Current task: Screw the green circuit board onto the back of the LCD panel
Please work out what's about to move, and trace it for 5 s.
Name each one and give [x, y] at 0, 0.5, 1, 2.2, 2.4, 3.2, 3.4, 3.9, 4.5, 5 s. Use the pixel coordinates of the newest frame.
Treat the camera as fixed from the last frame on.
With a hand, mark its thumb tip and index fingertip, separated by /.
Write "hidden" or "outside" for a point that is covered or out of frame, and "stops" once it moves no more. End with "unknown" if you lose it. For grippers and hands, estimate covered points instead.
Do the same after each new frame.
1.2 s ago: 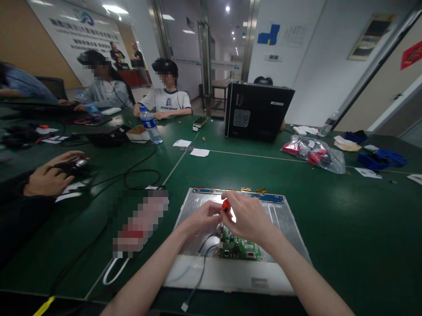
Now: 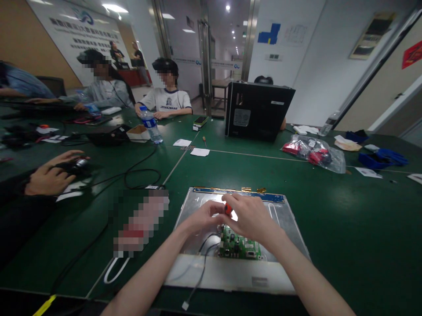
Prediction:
left hand: [229, 221]/[229, 222] [222, 226]/[226, 227] [221, 228]/[224, 232] stops

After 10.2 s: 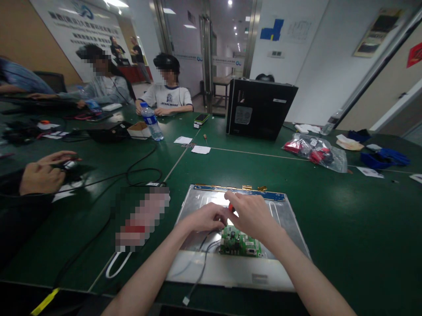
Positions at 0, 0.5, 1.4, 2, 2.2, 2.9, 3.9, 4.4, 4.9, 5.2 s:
orange and black screwdriver: [231, 208] [229, 208] [227, 209] [228, 208] [230, 207] [237, 200] [282, 225] [281, 245] [271, 250] [263, 250]
left hand: [220, 227]/[225, 228] [222, 225]/[223, 226] [220, 224]/[223, 228] [221, 225]/[223, 229] [221, 226]/[223, 228] [217, 208]/[218, 210] [218, 223]/[218, 226] [219, 247]/[222, 248] [219, 249]/[224, 252] [219, 251]/[223, 253]
right hand: [227, 210]/[227, 203] [229, 211]/[225, 204] [227, 213]/[223, 204] [223, 210]/[223, 203] [224, 209]/[223, 202] [232, 202]/[231, 192] [279, 221]/[281, 214] [278, 242]/[281, 232] [268, 248]/[272, 235] [259, 250]/[262, 234]

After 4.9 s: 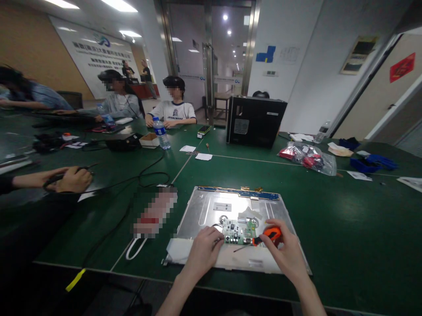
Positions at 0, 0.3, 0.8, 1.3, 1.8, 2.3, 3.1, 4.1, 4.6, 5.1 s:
orange and black screwdriver: [265, 237] [257, 235] [250, 231] [237, 223] [232, 223] [224, 222] [224, 223] [229, 222] [227, 224] [227, 220]
right hand: [262, 235]/[265, 225] [254, 235]/[257, 223] [245, 231]/[247, 218] [232, 224]/[229, 215] [229, 224]/[225, 215] [220, 229]/[215, 219] [223, 225]/[219, 221] [230, 229]/[229, 223] [227, 231]/[229, 226] [229, 225]/[224, 219]

